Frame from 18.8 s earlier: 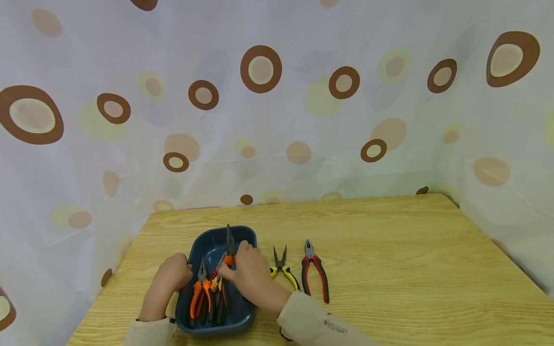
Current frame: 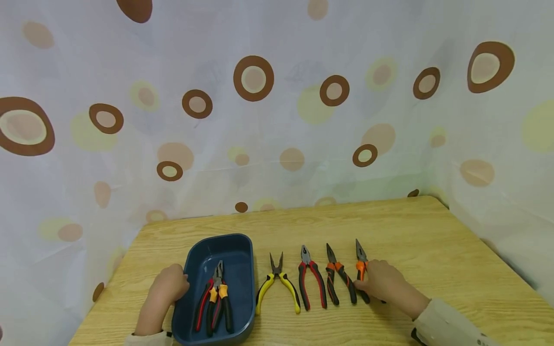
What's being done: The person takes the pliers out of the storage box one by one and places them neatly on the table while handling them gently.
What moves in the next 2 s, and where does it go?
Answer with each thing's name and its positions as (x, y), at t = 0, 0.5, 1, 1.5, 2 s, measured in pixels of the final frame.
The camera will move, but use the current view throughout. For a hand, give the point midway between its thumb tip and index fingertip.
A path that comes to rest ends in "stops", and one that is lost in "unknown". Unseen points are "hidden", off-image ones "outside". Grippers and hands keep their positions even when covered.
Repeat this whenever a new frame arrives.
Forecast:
right hand: (364, 280) (360, 273) (324, 261) (274, 266) (242, 286)

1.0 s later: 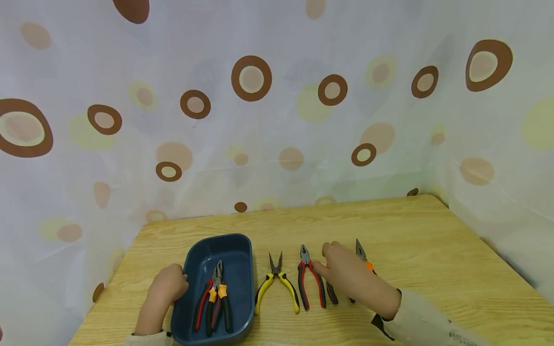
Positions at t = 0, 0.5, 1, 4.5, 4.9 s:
combination pliers with black and amber handles: (218, 289) (218, 289) (218, 289) (232, 259) (251, 255)
right hand: (323, 260) (273, 266) (241, 286) (238, 273) (257, 270)

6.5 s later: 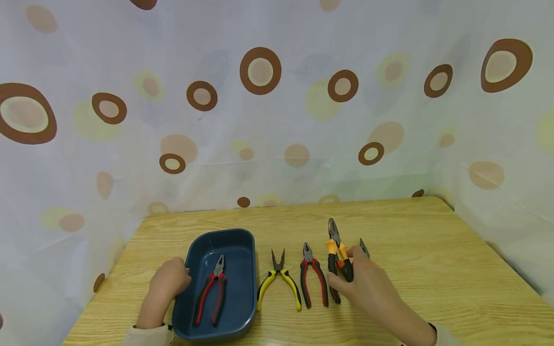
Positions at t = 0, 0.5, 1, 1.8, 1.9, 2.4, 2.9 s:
combination pliers with black and amber handles: (337, 248) (355, 246) (373, 244) (391, 249) (393, 251) (394, 261) (391, 262)
right hand: (340, 260) (357, 259) (374, 257) (394, 261) (396, 261) (398, 269) (397, 271)

